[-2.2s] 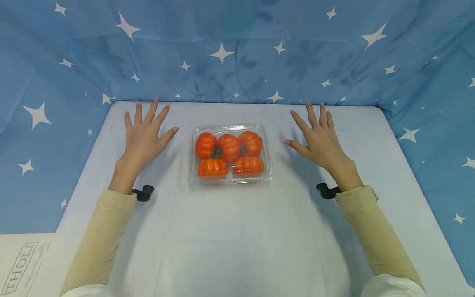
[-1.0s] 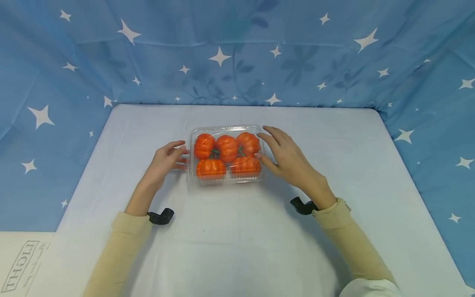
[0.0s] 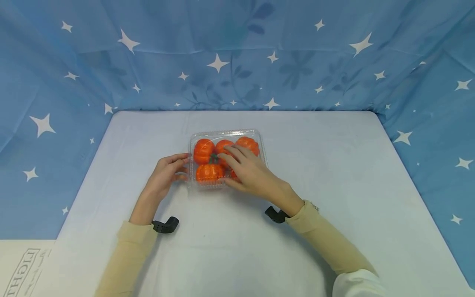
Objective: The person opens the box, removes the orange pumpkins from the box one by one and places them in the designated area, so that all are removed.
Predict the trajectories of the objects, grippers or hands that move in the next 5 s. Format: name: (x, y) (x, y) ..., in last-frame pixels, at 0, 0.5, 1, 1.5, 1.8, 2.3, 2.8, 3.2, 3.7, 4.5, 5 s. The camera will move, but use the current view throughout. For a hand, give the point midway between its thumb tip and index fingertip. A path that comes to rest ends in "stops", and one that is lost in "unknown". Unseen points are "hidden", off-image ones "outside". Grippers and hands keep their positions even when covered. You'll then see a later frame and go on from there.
right hand: (224, 167) (208, 175) (201, 176) (204, 174) (205, 175) (203, 172) (203, 172) (203, 173) (206, 175) (222, 176) (233, 177)

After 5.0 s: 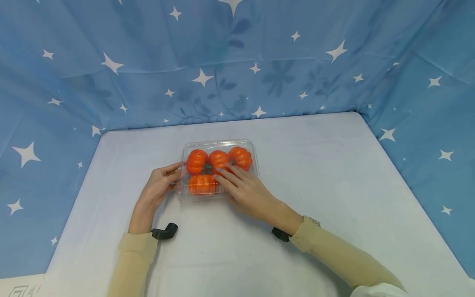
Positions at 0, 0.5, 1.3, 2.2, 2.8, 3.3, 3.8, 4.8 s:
right hand: (225, 187) (234, 185) (248, 178) (254, 178) (256, 163) (253, 147) (255, 134) (253, 129)

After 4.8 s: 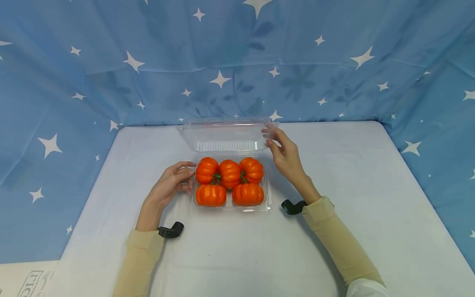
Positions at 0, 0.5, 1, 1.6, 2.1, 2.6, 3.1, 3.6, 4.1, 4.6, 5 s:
clear plastic clamshell box: (229, 173) (227, 183) stops
small orange pumpkin: (252, 170) (252, 170) (252, 170) (252, 170) (252, 170) (252, 170) (252, 170) (252, 170) (250, 185) stops
right hand: (269, 134) (268, 136) (266, 141) (266, 146) (266, 149) (264, 156) (257, 170) (253, 182) stops

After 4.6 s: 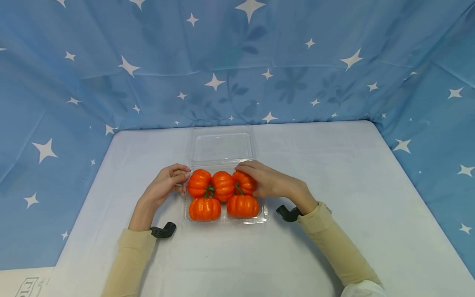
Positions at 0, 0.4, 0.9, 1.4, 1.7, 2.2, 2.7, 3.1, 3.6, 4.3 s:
small orange pumpkin: (244, 182) (245, 180) (247, 177) (246, 175) (246, 172) (252, 162) (263, 152) (271, 147) (279, 144) (288, 145)
right hand: (247, 182) (249, 180) (251, 177) (250, 176) (251, 174) (257, 164) (268, 154) (276, 148) (285, 144) (294, 144)

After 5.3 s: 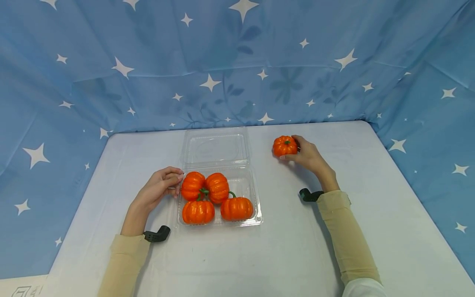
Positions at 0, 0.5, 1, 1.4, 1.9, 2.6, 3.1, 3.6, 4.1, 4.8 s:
right hand: (292, 146) (292, 142) (289, 136) (283, 136) (267, 153) (246, 181) (239, 195) (236, 202) (236, 208) (235, 213)

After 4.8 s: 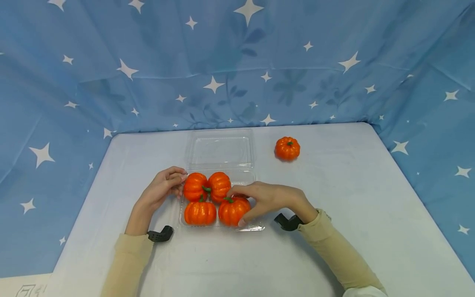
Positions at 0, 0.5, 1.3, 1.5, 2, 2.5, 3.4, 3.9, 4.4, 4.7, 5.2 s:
small orange pumpkin: (235, 211) (237, 209) (245, 193) (248, 177) (275, 146) (294, 133) (312, 134) (314, 139) (312, 143) stops
right hand: (238, 214) (239, 212) (251, 193) (254, 180) (283, 149) (302, 135) (316, 134) (319, 139) (317, 143) stops

